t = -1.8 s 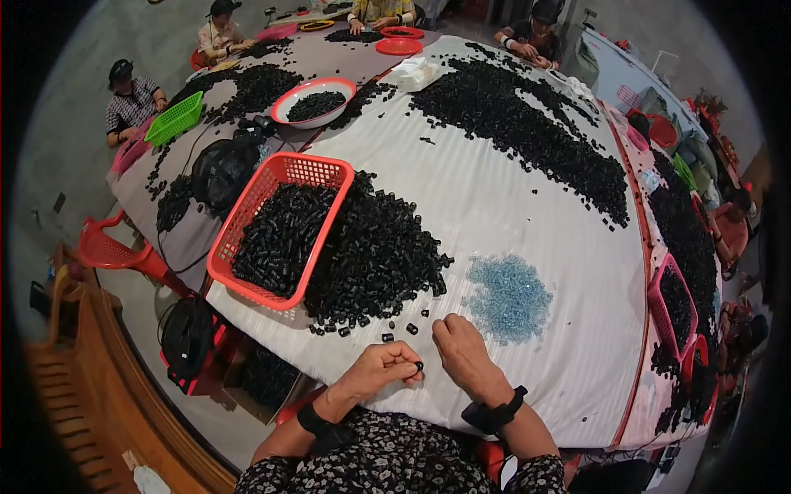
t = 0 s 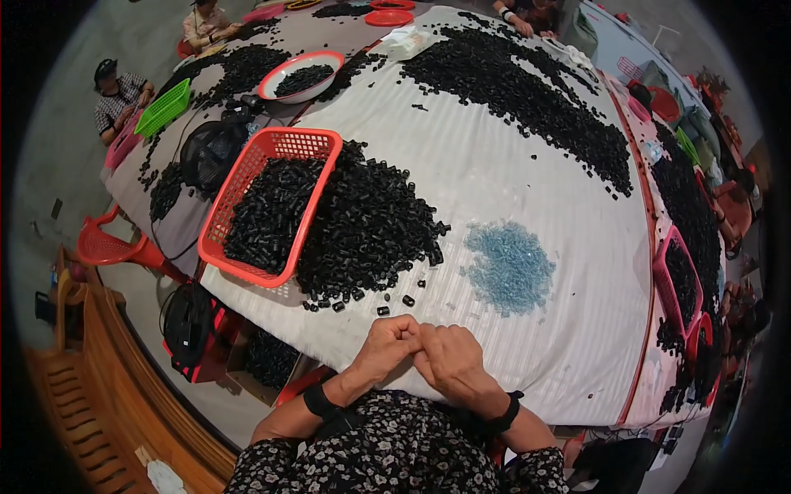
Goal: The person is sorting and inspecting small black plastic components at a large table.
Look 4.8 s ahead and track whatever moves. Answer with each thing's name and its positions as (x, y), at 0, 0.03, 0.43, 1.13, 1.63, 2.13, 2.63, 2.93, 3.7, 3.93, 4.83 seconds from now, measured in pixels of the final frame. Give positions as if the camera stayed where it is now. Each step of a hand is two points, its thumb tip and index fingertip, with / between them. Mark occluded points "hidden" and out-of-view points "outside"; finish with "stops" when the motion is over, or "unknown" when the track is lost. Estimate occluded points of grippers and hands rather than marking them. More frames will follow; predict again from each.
left hand: (426, 337)/(422, 341) (425, 337)/(421, 341) (429, 331)/(428, 335) (423, 325)/(424, 332) (423, 333)/(425, 334) (428, 330)/(434, 328) (332, 240)/(329, 235) (280, 222)/(276, 215) (385, 301)/(392, 296) (376, 299)/(388, 295) (404, 280)/(412, 275)
right hand: (423, 351)/(424, 329) (424, 350)/(423, 329) (427, 345)/(428, 327) (425, 343)/(426, 322) (422, 348)/(424, 331) (417, 348)/(424, 333) (453, 308)/(456, 303) (454, 308)/(456, 306) (443, 327)/(452, 325) stops

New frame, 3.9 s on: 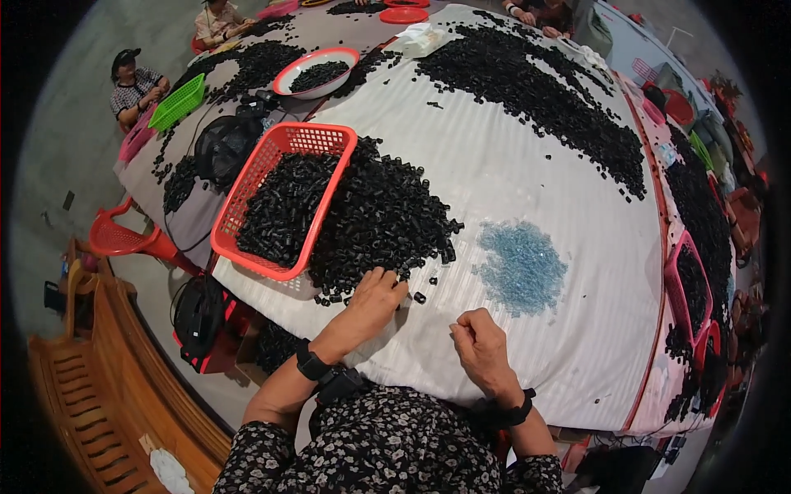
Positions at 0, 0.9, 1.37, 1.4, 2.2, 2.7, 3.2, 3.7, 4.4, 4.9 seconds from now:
small black plastic cap: (419, 298) (419, 298) (432, 296) (433, 296) (434, 339) (431, 357) (431, 346) (428, 336) (419, 332) (408, 321)
tiny translucent blue insert: (451, 326) (456, 325) (459, 324) (461, 324) (440, 339) hidden hidden hidden hidden hidden
left hand: (388, 296)/(400, 291) (417, 278)/(425, 272) (425, 299)/(431, 292) (428, 301)/(434, 294) (431, 340)/(435, 335) (426, 356)/(432, 355) (425, 343)/(433, 344) (427, 338)/(429, 335) (416, 337)/(421, 332) (402, 323)/(408, 320)
right hand: (455, 328)/(462, 325) (455, 331)/(460, 329) (460, 330)/(464, 324) (462, 330)/(467, 323) (444, 343)/(443, 338) (438, 355)/(440, 351) (436, 345)/(438, 342) (434, 334)/(435, 332) (436, 317)/(440, 320) (442, 285)/(444, 282)

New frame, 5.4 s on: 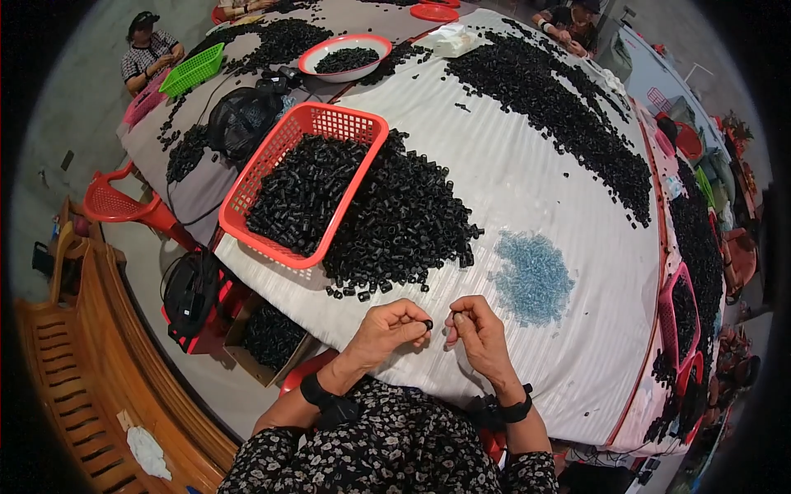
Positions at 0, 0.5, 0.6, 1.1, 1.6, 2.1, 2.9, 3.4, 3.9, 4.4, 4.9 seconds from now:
small black plastic piece: (449, 310) (446, 329) (445, 330) hidden hidden hidden hidden hidden hidden hidden hidden
small black plastic cap: (408, 305) (408, 305) (408, 305) (408, 305) (408, 305) (408, 305) (408, 305) (418, 310) (429, 316) (440, 327) (431, 317)
tiny translucent blue insert: hidden hidden hidden hidden hidden hidden hidden (501, 318) (480, 321) (450, 327) (442, 328)
left hand: (422, 326)/(428, 322) (430, 331)/(434, 325) (432, 333)/(434, 327) (436, 335)/(433, 329) (435, 336)/(430, 341) (436, 334)/(439, 332) (286, 212)/(276, 208) (404, 309)/(409, 301) (424, 315)/(431, 309) (438, 335)/(440, 326) (433, 324)/(429, 314)
right hand: (458, 316)/(452, 310) (451, 331)/(450, 321) (450, 332)/(449, 324) (447, 339)/(444, 323) (430, 347)/(433, 331) (431, 344)/(433, 328) (501, 322)/(503, 321) (504, 319)/(506, 317) (487, 325)/(487, 319) (453, 331)/(455, 326) (453, 334)/(450, 327)

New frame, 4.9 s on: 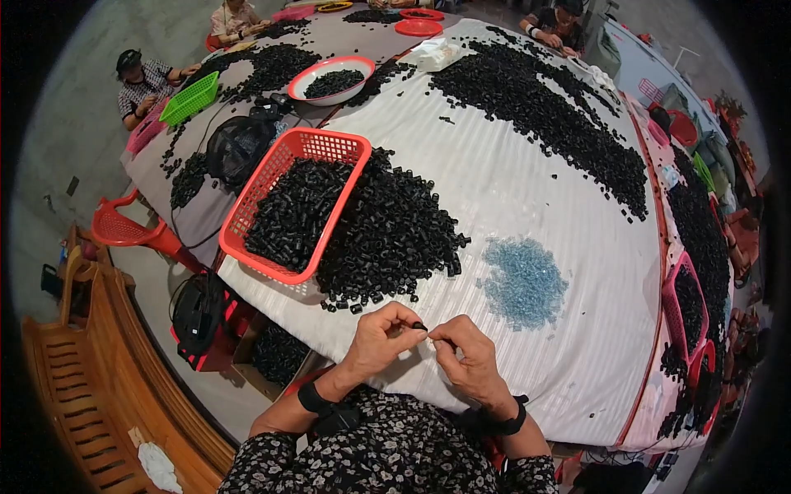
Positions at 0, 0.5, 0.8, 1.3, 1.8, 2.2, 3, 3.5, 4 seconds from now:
small black plastic cap: (419, 326) (428, 336) (427, 345) (431, 360) (424, 355) (415, 341) (424, 339) (431, 343) hidden
small black plastic piece: hidden (412, 300) (412, 300) (412, 300) (412, 300) (417, 310) (429, 334) hidden hidden
left hand: (421, 333)/(417, 323) (426, 345)/(426, 334) (425, 349)/(427, 340) (429, 366)/(429, 359) (420, 359)/(423, 352) (412, 349)/(417, 342) (425, 344)/(425, 340) (429, 348)/(429, 343) (430, 349)/(426, 354)
right hand: (440, 342)/(436, 335) (443, 336)/(445, 332) (438, 347)/(436, 341) (438, 356)/(439, 354) (426, 313)/(429, 308) (423, 312)/(415, 300) (432, 336)/(429, 329) (440, 351)/(436, 338) (422, 364)/(428, 342)

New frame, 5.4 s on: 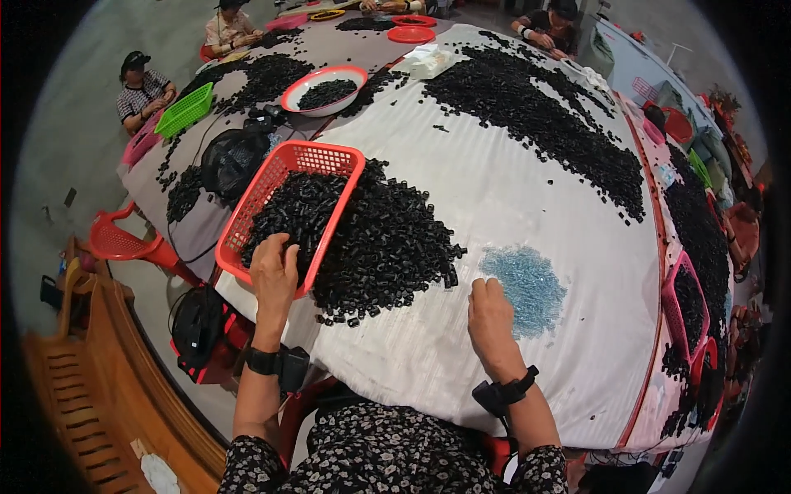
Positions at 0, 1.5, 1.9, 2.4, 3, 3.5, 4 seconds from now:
left hand: (294, 245)/(285, 236) (445, 323)/(446, 321) (448, 333)/(448, 329) (441, 330)/(437, 328) (397, 316)/(392, 315) (374, 315)/(376, 307) (417, 345)/(424, 337)
right hand: (476, 297)/(476, 295) (460, 327)/(459, 322) (456, 330)/(457, 333) (462, 326)/(461, 327) (475, 317)/(477, 327) (475, 317)/(476, 323) (460, 340)/(460, 334)

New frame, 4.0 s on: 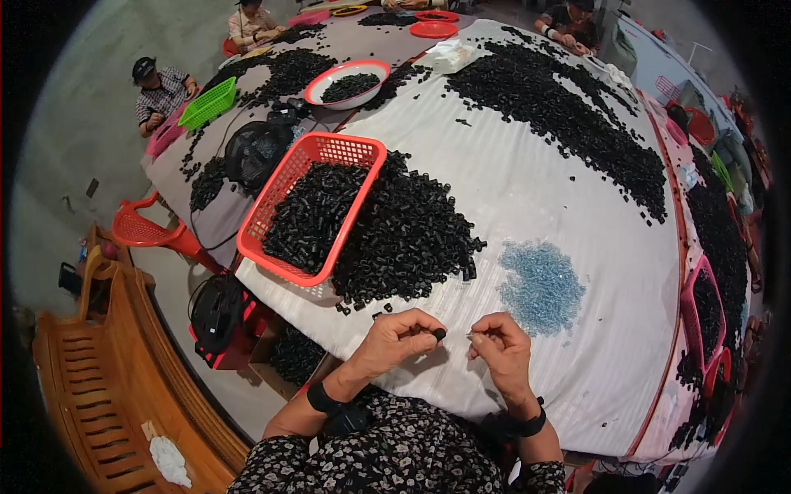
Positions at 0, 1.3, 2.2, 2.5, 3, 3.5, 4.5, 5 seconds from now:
small black plastic cap: (439, 333) (448, 343) (449, 366) (436, 371) (444, 381) (448, 382) (439, 381) (439, 344)
small black plastic piece: hidden hidden hidden hidden hidden hidden (423, 311) (455, 329)
tiny translucent blue insert: (470, 335) (454, 341) hidden hidden hidden hidden hidden hidden
left hand: (433, 337)/(440, 330) (443, 348)/(449, 337) (444, 367)/(449, 362) (434, 373)/(441, 370) (437, 384)/(445, 381) (442, 388)/(449, 383) (434, 386)/(439, 381) (435, 346)/(439, 345)
right hand: (476, 335)/(476, 329) (459, 342)/(459, 339) (473, 344)/(469, 342) (488, 311)/(477, 312) (426, 312)/(418, 308) (398, 311)/(390, 307) (426, 316)/(429, 313) (457, 333)/(454, 327)

